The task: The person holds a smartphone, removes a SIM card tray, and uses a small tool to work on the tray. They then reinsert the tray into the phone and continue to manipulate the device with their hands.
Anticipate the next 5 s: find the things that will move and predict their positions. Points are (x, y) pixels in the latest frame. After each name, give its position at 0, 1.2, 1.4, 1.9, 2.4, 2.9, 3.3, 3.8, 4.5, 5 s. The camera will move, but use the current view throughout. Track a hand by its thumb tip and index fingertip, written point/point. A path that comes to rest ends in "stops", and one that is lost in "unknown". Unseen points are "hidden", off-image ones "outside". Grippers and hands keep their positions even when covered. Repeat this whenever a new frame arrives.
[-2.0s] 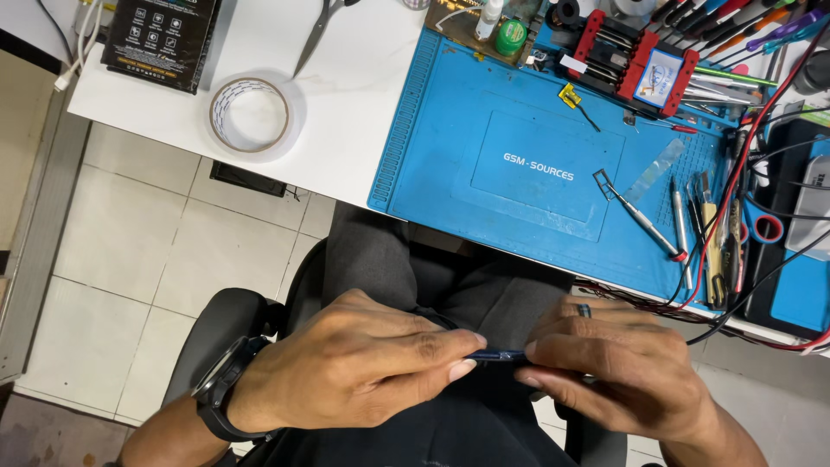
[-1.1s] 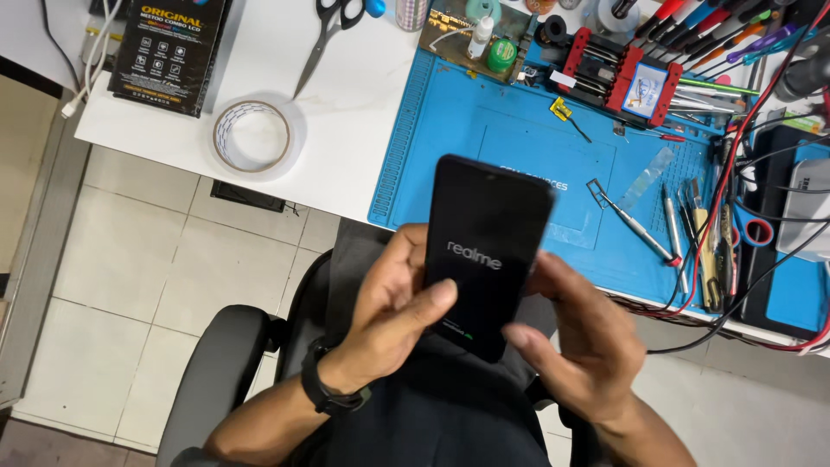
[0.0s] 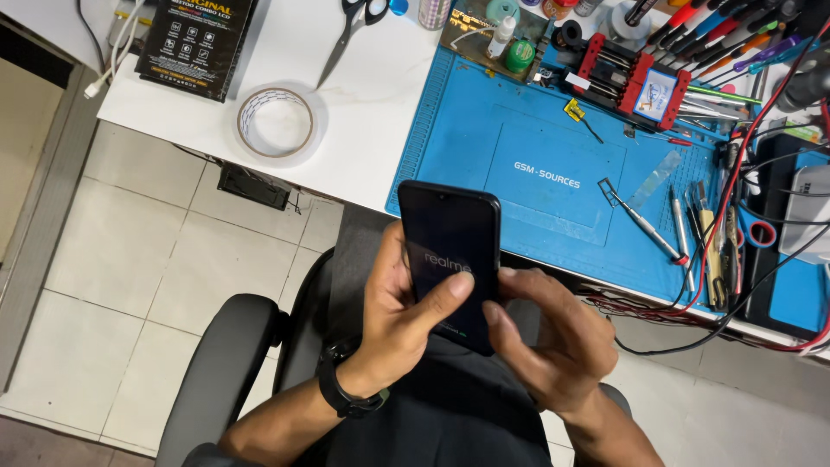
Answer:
black realme smartphone: (451, 266) (448, 296) (446, 295) (439, 244) (425, 234) (419, 239) (479, 264) (481, 268) (441, 222) (466, 191)
left hand: (463, 274)/(441, 232) (476, 317)/(417, 228) (474, 310)/(416, 226) (422, 229)/(432, 229) (420, 239)/(394, 192) (432, 250)/(380, 172) (482, 285)/(449, 181) (487, 289)/(463, 200) (447, 213)/(406, 161) (512, 240)/(424, 143)
right hand: (492, 306)/(523, 269) (491, 330)/(516, 298) (488, 327)/(511, 295) (467, 332)/(487, 286) (467, 323)/(489, 285) (473, 326)/(480, 305) (466, 330)/(462, 325) (517, 288)/(520, 291) (472, 303)/(479, 242) (492, 279)/(501, 220)

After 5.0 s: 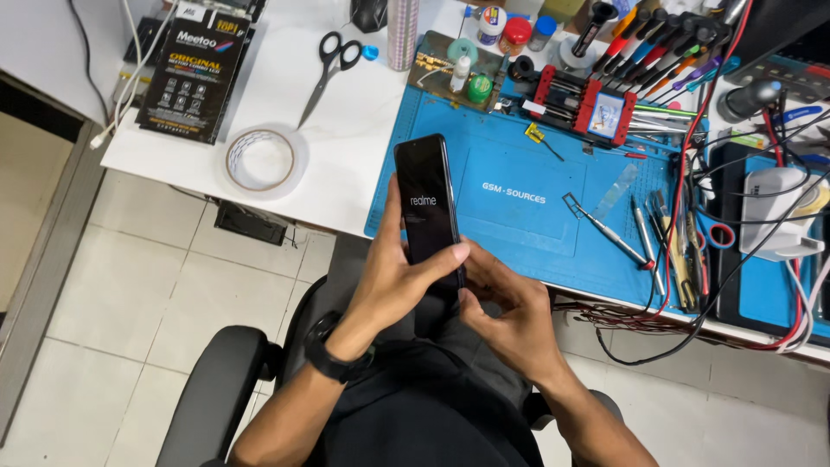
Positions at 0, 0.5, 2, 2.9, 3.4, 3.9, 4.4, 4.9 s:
black realme smartphone: (429, 211) (430, 199) (462, 203) (461, 213) (469, 225) (463, 210) (468, 222) (469, 208)
left hand: (469, 252)/(390, 171) (458, 251)/(402, 163) (473, 266)/(434, 158) (438, 272)/(435, 170) (409, 255)/(453, 179) (474, 267)/(437, 185) (472, 239)/(440, 220) (465, 235)/(442, 222)
right hand: (462, 292)/(464, 235) (469, 280)/(463, 226) (496, 249)/(504, 195) (501, 223)/(501, 188) (531, 230)/(522, 205) (495, 229)/(511, 173) (497, 211)/(493, 182) (473, 258)/(481, 195)

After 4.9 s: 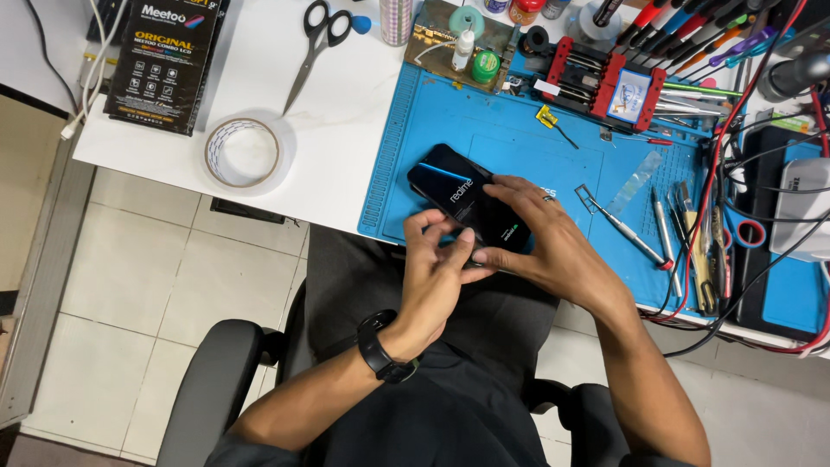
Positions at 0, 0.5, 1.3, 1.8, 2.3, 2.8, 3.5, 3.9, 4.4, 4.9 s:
black realme smartphone: (469, 204) (484, 196) (481, 205) (478, 206) (477, 211) (477, 213) (470, 212) (473, 212) (472, 202) (483, 205)
silver craft knife: (664, 236) (664, 236) (664, 236) (664, 236) (662, 219) (594, 189) (506, 179) (503, 180) (503, 179) (550, 187)
left hand: (465, 233)/(441, 217) (406, 233)/(403, 207) (442, 159)/(495, 146) (430, 172)/(490, 155) (436, 176)/(491, 153) (439, 175)/(492, 157) (444, 172)/(491, 159) (443, 172)/(488, 161) (449, 165)/(485, 150) (465, 158)/(458, 173)
right hand: (473, 260)/(483, 190) (504, 235)/(507, 182) (493, 251)/(498, 201) (667, 227)/(664, 212) (672, 231)/(689, 226) (593, 197)/(577, 183) (501, 182)/(508, 178) (500, 180)/(507, 177) (502, 181)/(505, 179) (549, 188)/(551, 182)

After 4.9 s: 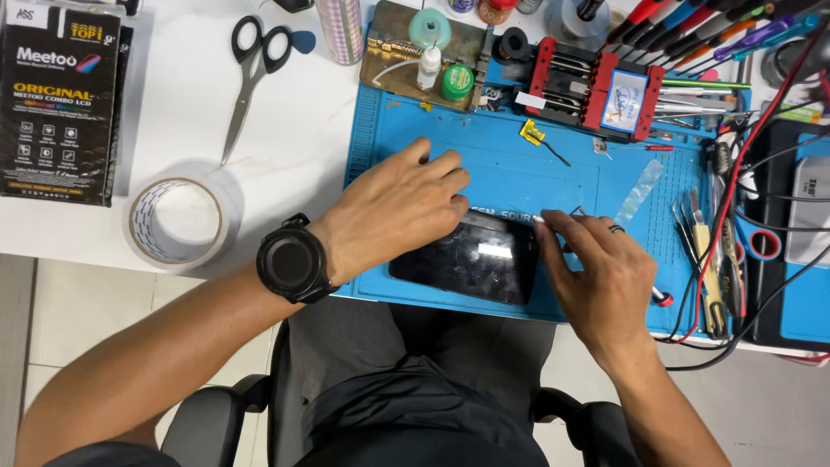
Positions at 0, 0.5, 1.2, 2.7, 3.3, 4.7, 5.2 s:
silver craft knife: (545, 222) (591, 289) (646, 328) outside outside outside outside
tiny thin phone part: hidden hidden hidden (530, 371) (576, 447) (533, 455) (529, 459)
left hand: (444, 195)/(438, 214) (450, 184)/(430, 207) (456, 163)/(427, 211) (516, 380)/(533, 372) (566, 466)/(568, 450) (515, 454)/(520, 459) outside/(523, 457)
right hand: (544, 223)/(546, 217) (556, 259)/(559, 247) (592, 280)/(593, 268) (531, 373)/(531, 369) (584, 450)/(590, 433) (535, 456)/(560, 428) (523, 436)/(559, 418)

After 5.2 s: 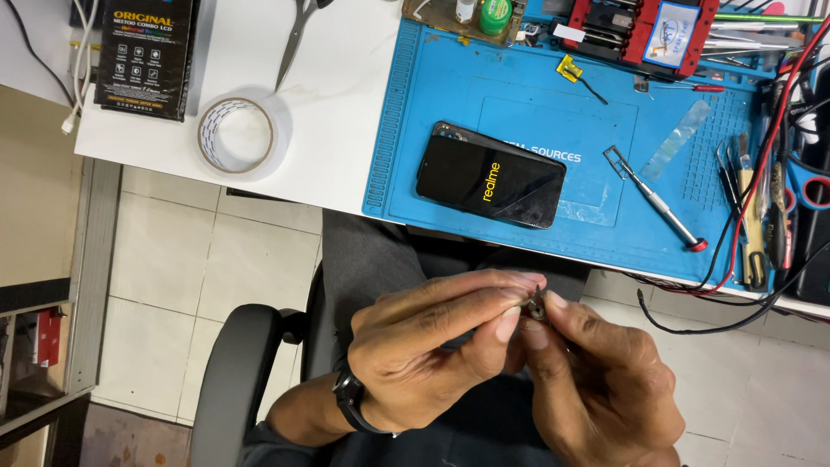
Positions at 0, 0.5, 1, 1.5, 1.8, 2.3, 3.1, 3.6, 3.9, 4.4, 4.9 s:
right hand: (531, 333)/(567, 315) (527, 329)/(566, 310) (523, 328)/(565, 308) (524, 326)/(557, 308) (524, 323)/(554, 307) (527, 326)/(560, 306) (522, 327)/(552, 308) (528, 327)/(558, 309) (527, 326)/(556, 311) (526, 325)/(556, 310) (517, 321)/(550, 310)

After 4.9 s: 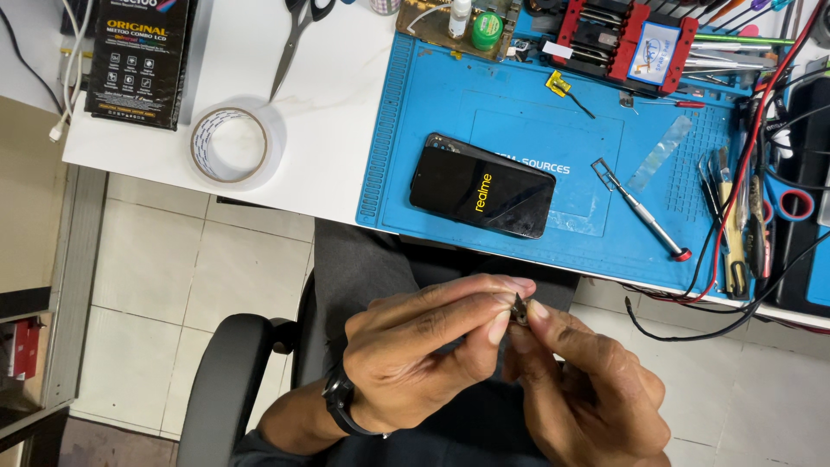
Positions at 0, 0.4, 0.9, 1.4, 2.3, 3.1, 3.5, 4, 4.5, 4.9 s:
silver craft knife: (519, 311) (524, 312) (527, 312) (516, 315) (542, 323) (534, 319) (533, 317) (528, 316) (520, 319) (527, 318)
right hand: (510, 329)/(541, 319) (525, 330)/(551, 317) (521, 330)/(550, 316) (513, 335)/(539, 317) (548, 341)/(560, 311) (538, 332)/(558, 310) (538, 332)/(559, 310) (530, 332)/(552, 312) (517, 333)/(542, 311) (530, 330)/(551, 309)

